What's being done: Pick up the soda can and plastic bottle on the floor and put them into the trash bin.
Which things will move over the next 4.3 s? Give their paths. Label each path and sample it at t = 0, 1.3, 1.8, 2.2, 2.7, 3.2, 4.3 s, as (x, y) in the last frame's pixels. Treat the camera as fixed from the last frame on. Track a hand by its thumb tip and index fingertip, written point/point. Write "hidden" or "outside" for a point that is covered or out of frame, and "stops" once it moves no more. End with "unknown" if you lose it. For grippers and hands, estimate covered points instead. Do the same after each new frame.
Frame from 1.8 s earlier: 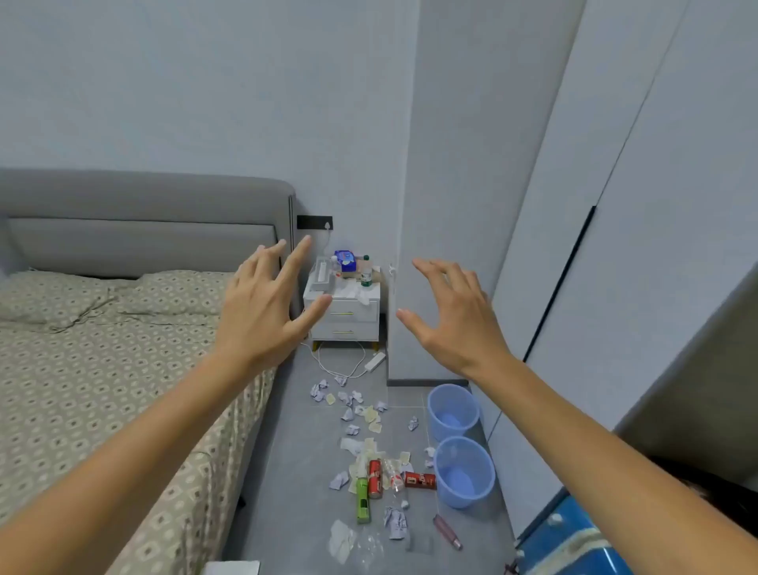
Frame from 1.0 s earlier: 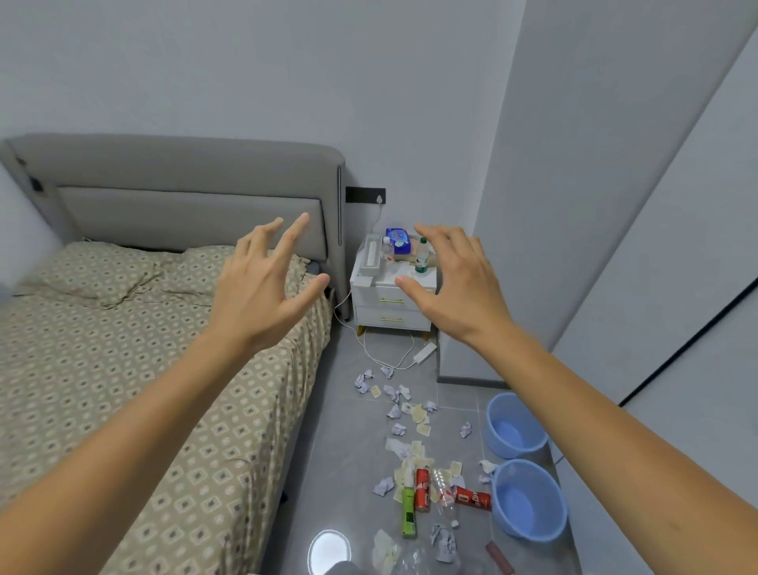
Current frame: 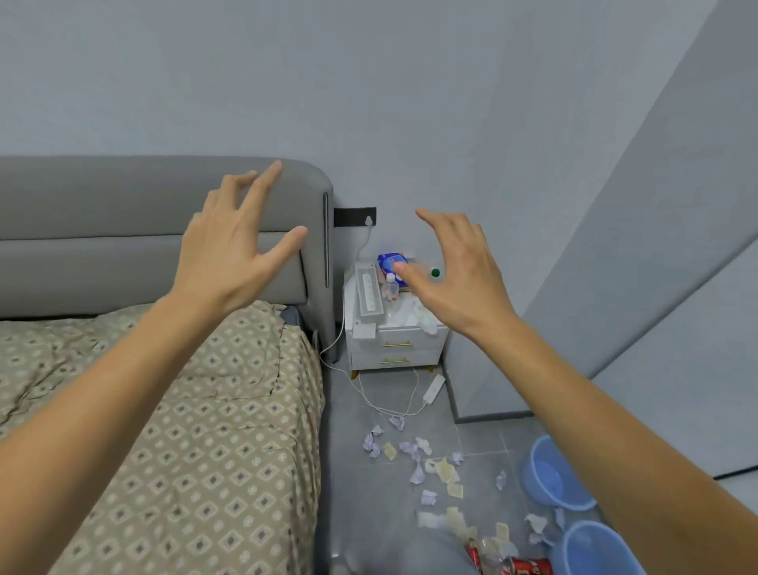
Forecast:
red soda can: (474, 555) (474, 555) (474, 555) (474, 555) (474, 555) (474, 555) (480, 569)
left hand: (300, 225)/(274, 163) (496, 152)/(507, 125) (539, 240)/(566, 229) (586, 368)/(613, 359) (551, 533)/(568, 525) (494, 553)/(504, 549) (469, 557)/(486, 556)
right hand: (401, 260)/(423, 210) (532, 182)/(555, 172) (578, 291)/(613, 292) (618, 459)/(652, 469) outside outside outside

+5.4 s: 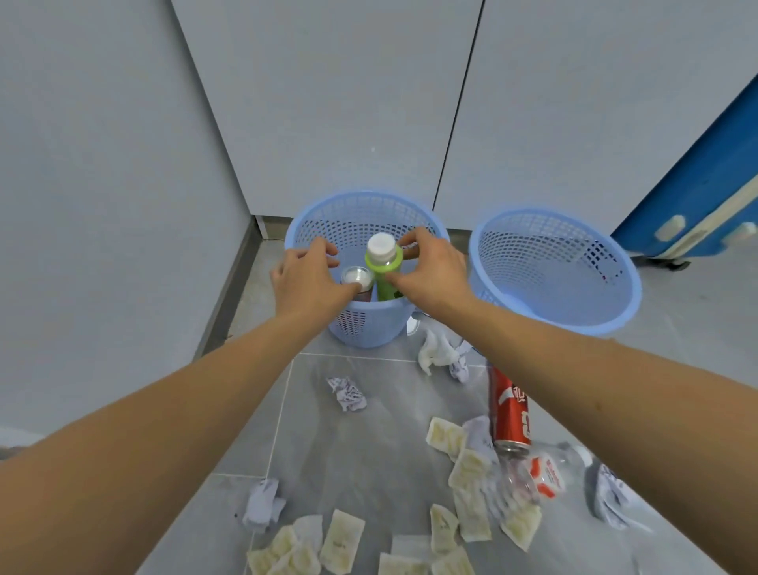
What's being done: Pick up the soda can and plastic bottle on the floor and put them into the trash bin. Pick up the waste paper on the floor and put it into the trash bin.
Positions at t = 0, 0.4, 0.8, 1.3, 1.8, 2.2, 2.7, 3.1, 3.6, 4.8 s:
red soda can: (358, 285) (369, 295) (380, 306) stops
red soda can: (510, 409) (510, 409) (510, 409) (515, 396) (360, 246) (338, 235) (352, 257) (361, 270) stops
green bottle with white cap: (384, 263) (372, 284) stops
clear plastic bottle with red and white label: (533, 479) (533, 479) (533, 479) (536, 497) (541, 353) (419, 226) (389, 266) (397, 278) stops
large crumpled paper with writing: (616, 496) (616, 496) (616, 496) (616, 496) (616, 496) (616, 496) (616, 496) (616, 496) (616, 496) (530, 542)
left hand: (358, 282)/(337, 260) (422, 318)/(415, 309) (538, 442)/(512, 428) (539, 425)/(503, 406) (407, 285)/(366, 236) (363, 266)/(337, 217) (357, 273)/(341, 240) (433, 373)/(439, 362) (637, 524)/(628, 472) (557, 564)/(560, 543)
right hand: (384, 273)/(402, 250) (516, 372)/(515, 353) (597, 525)/(571, 468) (570, 528)/(555, 469) (593, 425)/(604, 357) (405, 247)/(432, 204) (393, 265)/(404, 222) (595, 383)/(595, 368) (732, 551)/(711, 493) outside

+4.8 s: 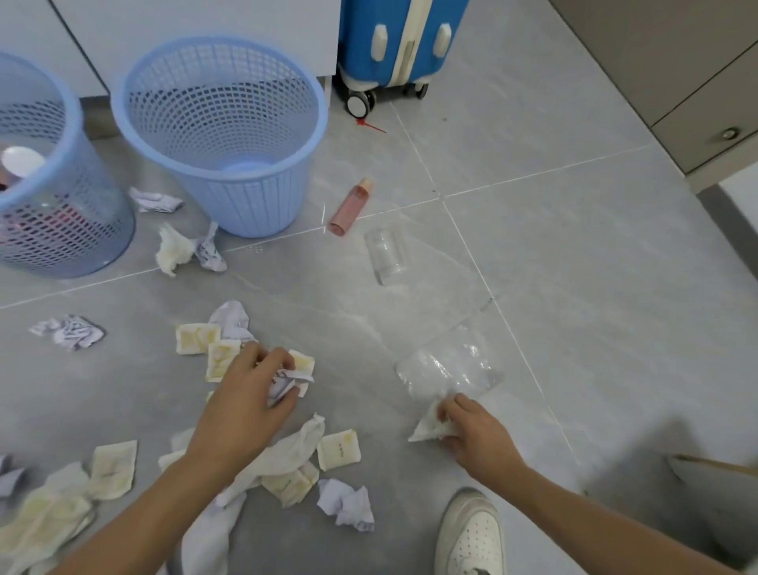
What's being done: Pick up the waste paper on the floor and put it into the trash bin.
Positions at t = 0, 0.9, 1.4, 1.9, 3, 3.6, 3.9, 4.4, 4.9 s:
large crumpled paper with writing: (284, 383) (178, 94) (226, 130) hidden (265, 165) stops
white tissue with clear plastic wrapper: (436, 415) outside outside (240, 179) stops
small pink bottle: (349, 207) (349, 207) (349, 207) (349, 207) (349, 207) (349, 207) (349, 207) (349, 207) (361, 191)
small clear plastic cup: (387, 255) (387, 255) (387, 255) (387, 255) (387, 255) (387, 255) (387, 255) (387, 255) (387, 236)
left hand: (297, 389)/(292, 373) (179, 89)/(163, 63) (220, 138)/(202, 92) (165, 136)/(164, 135) unknown
right hand: (451, 444)/(445, 424) outside outside (219, 151)/(211, 113) unknown

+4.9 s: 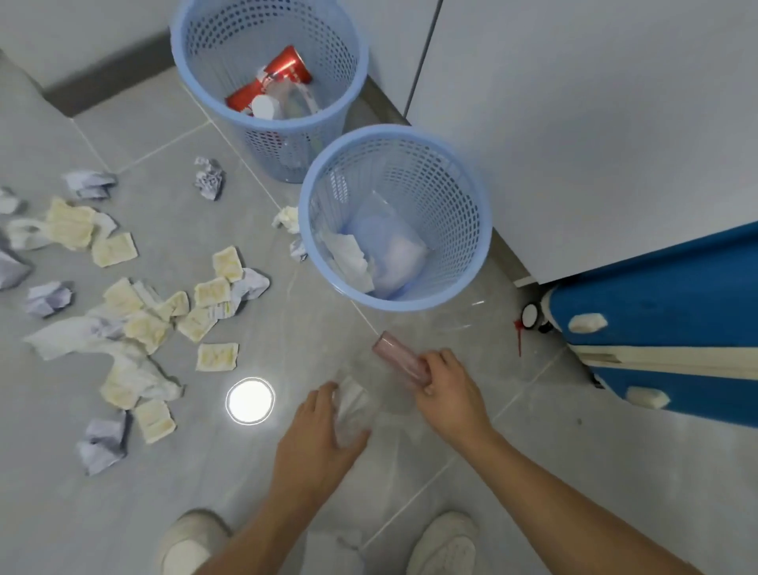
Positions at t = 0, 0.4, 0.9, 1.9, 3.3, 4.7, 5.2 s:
small pink bottle: (403, 359) (456, 246) (419, 239) (380, 255) (380, 255) (380, 255) hidden
small clear plastic cup: (353, 405) (352, 220) (372, 231) hidden hidden hidden hidden
crumpled white paper: outside outside outside outside outside (269, 103) (297, 145)
crumpled white paper: outside outside outside outside outside (426, 222) (374, 209)
left hand: (373, 432)/(342, 389) (393, 251)/(327, 194) (397, 220)/(350, 228) outside outside (260, 106)/(264, 90) (216, 158)/(236, 160)
right hand: (416, 385)/(423, 371) (454, 279)/(485, 263) (426, 220)/(450, 239) outside outside (359, 190)/(399, 146) (310, 182)/(337, 156)

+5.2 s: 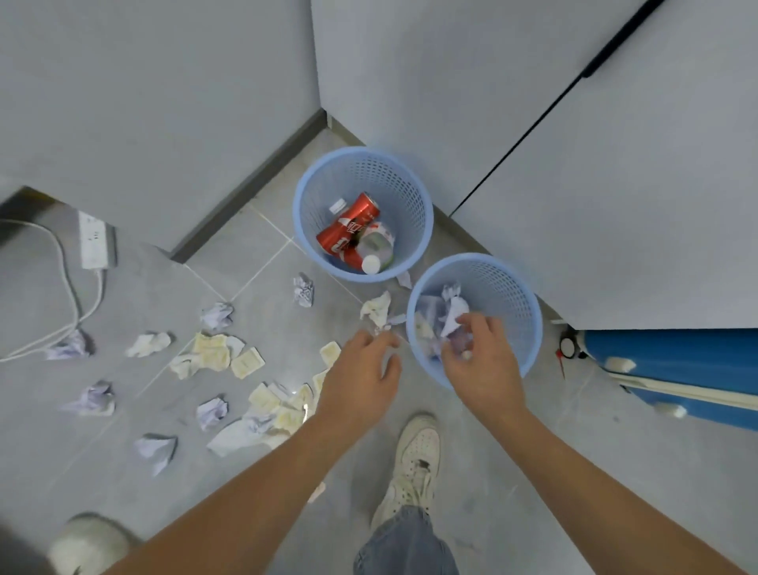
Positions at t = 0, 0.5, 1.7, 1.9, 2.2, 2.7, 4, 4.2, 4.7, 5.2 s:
crumpled paper with yellowish scrap: (92, 400) (92, 400) (110, 393) (122, 405) (121, 414) (312, 344) hidden hidden hidden hidden
wad of tissue and yellowish paper scraps: (207, 352) (207, 352) (195, 376) (194, 379) (195, 382) (363, 345) (340, 335) hidden hidden hidden
crumpled lavender-white paper: (68, 346) (68, 346) (68, 346) (68, 346) (68, 346) (68, 346) (68, 346) (68, 346) (70, 344) (172, 357)
small crumpled white tissue: (148, 344) (148, 344) (148, 344) (148, 344) (148, 344) (148, 344) (148, 344) (148, 344) (142, 347) (256, 336)
left hand: (396, 354)/(400, 345) (130, 455)/(131, 439) (109, 401)/(103, 383) (112, 424)/(111, 407) (113, 424)/(114, 417) (316, 352)/(326, 345) (145, 370)/(144, 355) (60, 390)/(58, 375) (83, 370)/(82, 349) (181, 383)/(179, 370)
right hand: (447, 348)/(458, 325) (170, 419)/(171, 382) (202, 378)/(188, 372) (205, 373)/(192, 374) (209, 377)/(197, 376) (382, 352)/(373, 338) (194, 353)/(184, 346) (113, 375)/(116, 356) (151, 368)/(132, 352) (263, 345)/(256, 334)

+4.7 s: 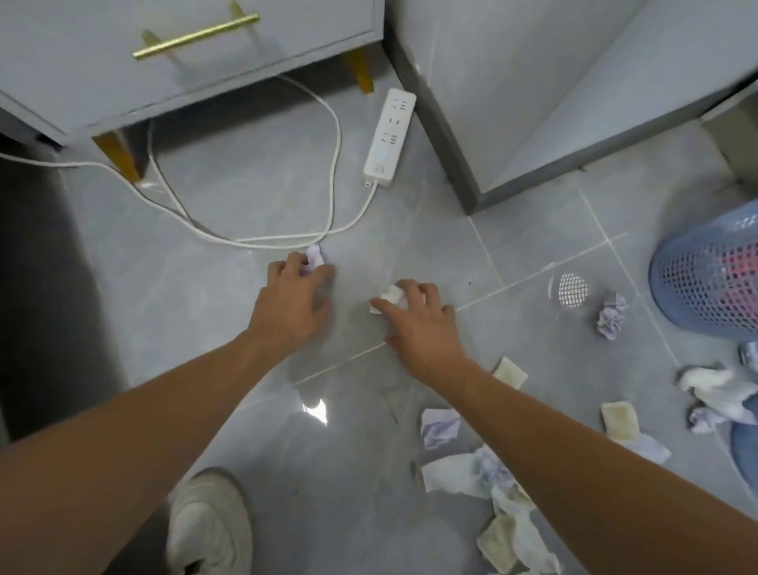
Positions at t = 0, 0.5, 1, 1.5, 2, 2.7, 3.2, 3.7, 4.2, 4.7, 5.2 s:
crumpled lavender-white paper: (311, 257) (440, 333) (508, 355) (566, 385) outside hidden hidden hidden hidden hidden hidden
small crumpled white tissue: (387, 299) (584, 359) (588, 325) (738, 416) outside outside outside hidden hidden hidden hidden
small paper ball with writing: (611, 315) (611, 315) (608, 313) outside outside hidden hidden hidden hidden hidden hidden
crumpled tissue and paper clump: (717, 395) (717, 395) (717, 395) (717, 395) (717, 395) (717, 395) (717, 395) (717, 395) (726, 410) (538, 407) (492, 428)
small folded paper scrap: (750, 354) (750, 354) (750, 354) (750, 354) (750, 354) (750, 354) (750, 354) (750, 354) (747, 385) (652, 434) (608, 446)
left hand: (325, 299)/(330, 270) (459, 379)/(459, 357) (503, 401)/(519, 376) (558, 411)/(598, 422) outside outside outside outside (717, 418)/(723, 403) (520, 442)/(557, 410) (522, 476)/(511, 425)
right hand: (393, 332)/(378, 300) (603, 378)/(597, 358) (607, 337)/(598, 323) outside outside outside outside outside outside/(756, 385) (633, 471)/(629, 424) (610, 475)/(599, 442)

